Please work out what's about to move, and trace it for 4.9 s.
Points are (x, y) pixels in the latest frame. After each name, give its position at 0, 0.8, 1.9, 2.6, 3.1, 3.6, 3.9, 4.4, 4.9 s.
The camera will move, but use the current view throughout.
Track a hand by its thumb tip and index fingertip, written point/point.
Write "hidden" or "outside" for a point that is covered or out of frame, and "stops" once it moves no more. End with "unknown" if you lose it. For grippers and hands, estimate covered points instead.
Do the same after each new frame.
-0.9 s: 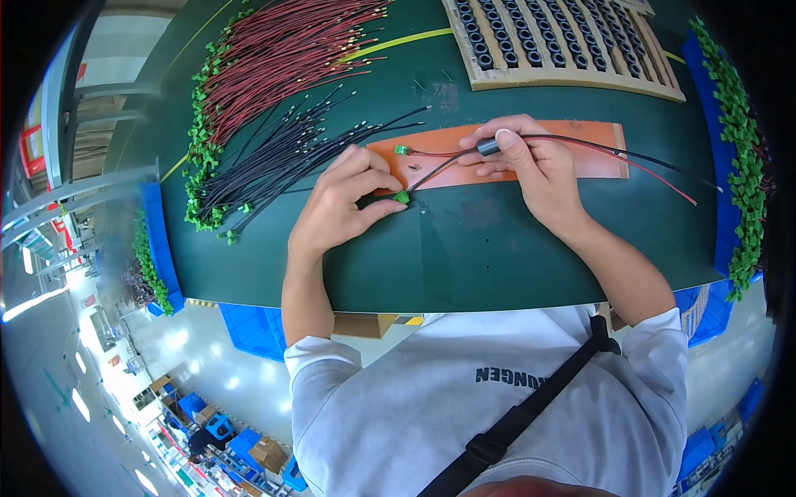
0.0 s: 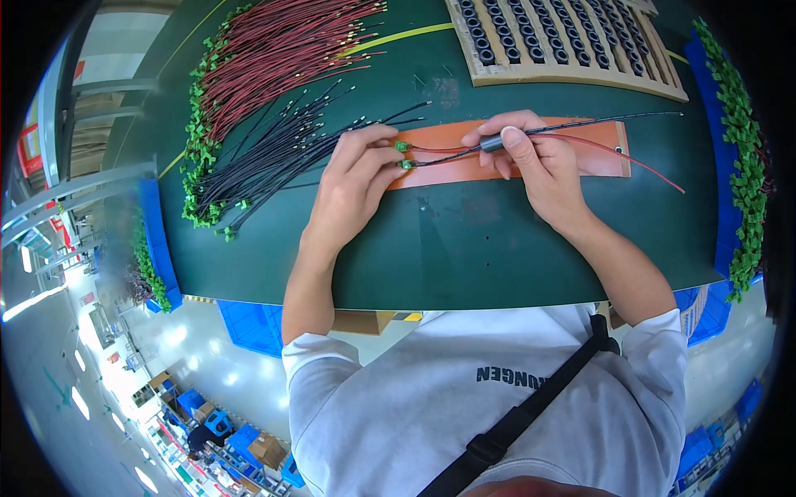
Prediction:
black ferrite core with red and black wires: (491, 144) (488, 140) (485, 154) (476, 153) (479, 152) (479, 150) (479, 147) stops
left hand: (398, 165)/(399, 152) (425, 164)/(417, 131) (321, 117)/(334, 92) (450, 169)/(445, 160) (455, 170)/(450, 168) (470, 183)/(470, 179) (466, 179)/(458, 173) (472, 173)/(451, 180) (464, 176)/(450, 179)
right hand: (505, 131)/(483, 132) (479, 142)/(467, 140) (479, 153)/(475, 157) (471, 125)/(473, 140) (469, 125)/(473, 141) (484, 133)/(467, 130) (482, 129)/(468, 124) (485, 126)/(469, 122) (486, 120)/(474, 125)

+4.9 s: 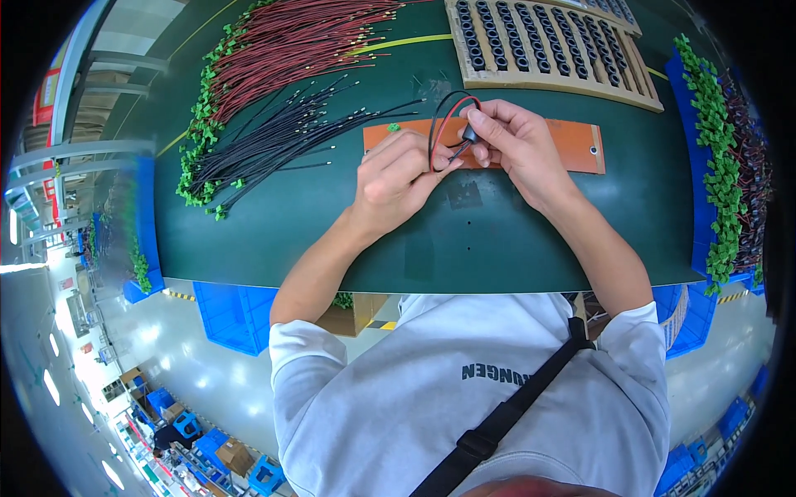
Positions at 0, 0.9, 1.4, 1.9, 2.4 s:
black ferrite core with red and black wires: (469, 134) (460, 142) (456, 145) (457, 142) (460, 148)
left hand: (450, 164)/(438, 164) (456, 165)/(446, 156) (437, 117)/(454, 109) (445, 118)/(448, 114) (452, 121)/(453, 121)
right hand: (473, 113)/(462, 120) (468, 129)/(462, 126) (472, 136)/(463, 131) (492, 116)/(488, 112) (473, 137)/(481, 128)

